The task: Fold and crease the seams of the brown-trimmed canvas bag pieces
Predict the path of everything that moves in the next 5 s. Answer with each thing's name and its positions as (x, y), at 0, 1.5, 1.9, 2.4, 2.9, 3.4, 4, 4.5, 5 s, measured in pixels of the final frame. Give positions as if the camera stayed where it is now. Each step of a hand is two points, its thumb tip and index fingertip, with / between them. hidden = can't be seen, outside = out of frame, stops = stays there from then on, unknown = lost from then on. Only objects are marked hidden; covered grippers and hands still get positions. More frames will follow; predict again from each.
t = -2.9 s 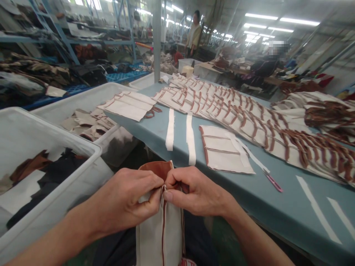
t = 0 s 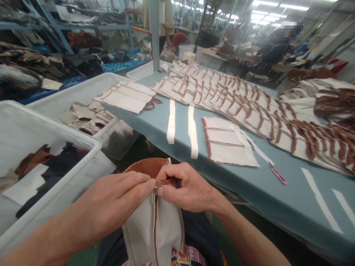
cream canvas bag piece with brown lining: (154, 216) (152, 225) (158, 220) (163, 214) (155, 222) (171, 230) (169, 222) (170, 222) (166, 223)
left hand: (141, 191)/(160, 194) (155, 195)/(142, 204) (154, 191)/(139, 207) (151, 194)/(123, 211) (132, 188)/(112, 211) (161, 199)/(161, 208) (161, 190)/(154, 201) (167, 193)/(152, 208) (154, 187)/(153, 199)
right hand: (156, 192)/(162, 194) (162, 193)/(161, 203) (169, 198)/(163, 200) (182, 191)/(188, 193) (176, 202)/(187, 203) (167, 205)/(180, 207) (170, 197)/(174, 197) (167, 198)/(176, 200) (169, 191)/(169, 194)

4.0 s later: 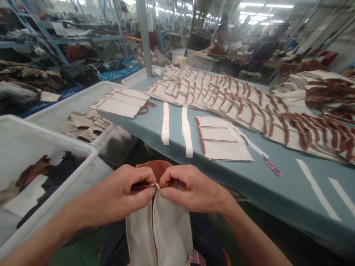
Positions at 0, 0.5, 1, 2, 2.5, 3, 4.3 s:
cream canvas bag piece with brown lining: (158, 217) (158, 217) (155, 219) (151, 220) (147, 225) (152, 226) (162, 229)
left hand: (150, 187)/(145, 199) (156, 190)/(141, 205) (144, 186)/(144, 197) (137, 196)/(151, 189) (141, 195)/(130, 208) unknown
right hand: (159, 194)/(164, 194) (155, 195)/(165, 197) (159, 188)/(159, 192) (149, 192)/(155, 190) (158, 198)/(158, 203) (160, 201)/(161, 205) (160, 223)/(175, 208)

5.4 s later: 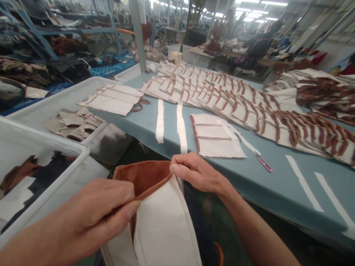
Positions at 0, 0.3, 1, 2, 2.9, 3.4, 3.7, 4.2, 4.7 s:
cream canvas bag piece with brown lining: (153, 219) (154, 210) (160, 201) (154, 209) (149, 213) (149, 214) stops
left hand: (137, 195)/(120, 216) (118, 182)/(123, 188) (159, 179)/(151, 191) (154, 187)/(147, 203) (151, 191)/(139, 202) (146, 191)/(135, 203) (145, 193)/(140, 205) (145, 190)/(135, 202) (153, 192)/(139, 200)
right hand: (166, 169)/(179, 178) (164, 194)/(177, 188) (151, 176)/(165, 176) (144, 206)/(163, 190) (137, 204)/(157, 194) (149, 194)/(156, 193) stops

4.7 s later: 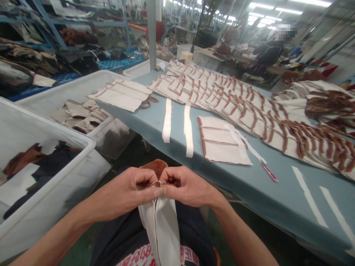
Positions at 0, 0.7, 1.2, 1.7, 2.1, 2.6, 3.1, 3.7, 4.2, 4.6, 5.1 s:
left hand: (163, 192)/(148, 198) (165, 190)/(148, 196) (162, 192)/(150, 201) (163, 191)/(149, 201) (159, 185)/(147, 203) (159, 188)/(144, 202) (159, 189)/(138, 202) (157, 187)/(137, 208) (155, 176)/(142, 197) (154, 175)/(146, 197) (157, 176)/(146, 196)
right hand: (158, 191)/(164, 192) (155, 191)/(163, 192) (154, 192)/(163, 192) (150, 199)/(163, 192) (152, 197)/(164, 193) (153, 202)/(167, 195) (150, 205)/(166, 197) (151, 202)/(160, 199) (148, 190)/(159, 193) (151, 195)/(161, 193) (150, 197)/(160, 194)

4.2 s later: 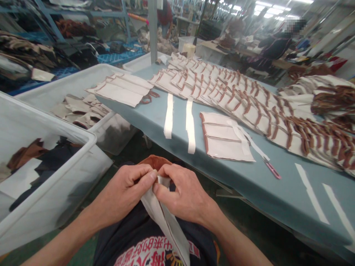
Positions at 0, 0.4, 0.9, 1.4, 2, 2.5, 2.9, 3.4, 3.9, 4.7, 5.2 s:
cream canvas bag piece with brown lining: (161, 213) (162, 211) (161, 211) (160, 208) (160, 209) (157, 217) (161, 210) (164, 210) (165, 208) (171, 208) (172, 208)
left hand: (157, 172)/(145, 192) (156, 171)/(148, 193) (159, 172)/(149, 191) (158, 170)/(148, 188) (159, 172)/(147, 187) (163, 172)/(158, 184) (157, 164)/(156, 183) (157, 175)/(151, 197) (159, 178)/(154, 199) (173, 186)/(167, 197) (169, 185)/(159, 200)
right hand: (151, 186)/(162, 188) (154, 191)/(163, 189) (153, 193)/(162, 190) (150, 187)/(163, 189) (151, 188)/(165, 189) (154, 195)/(165, 197) (155, 193)/(165, 192) (156, 197)/(165, 197) (156, 185)/(174, 193) (163, 171)/(172, 194) (177, 168)/(176, 192)

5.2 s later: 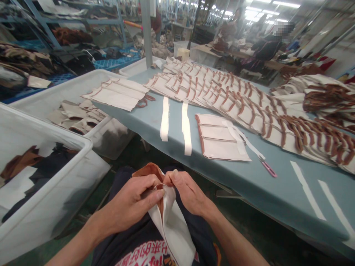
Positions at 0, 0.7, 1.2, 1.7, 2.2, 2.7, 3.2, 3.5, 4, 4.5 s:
right hand: (170, 171)/(172, 194) (168, 173)/(172, 192) (164, 178)/(175, 193) (162, 178)/(173, 193) (161, 179)/(170, 193) (161, 180)/(169, 193) (161, 181)/(168, 194) stops

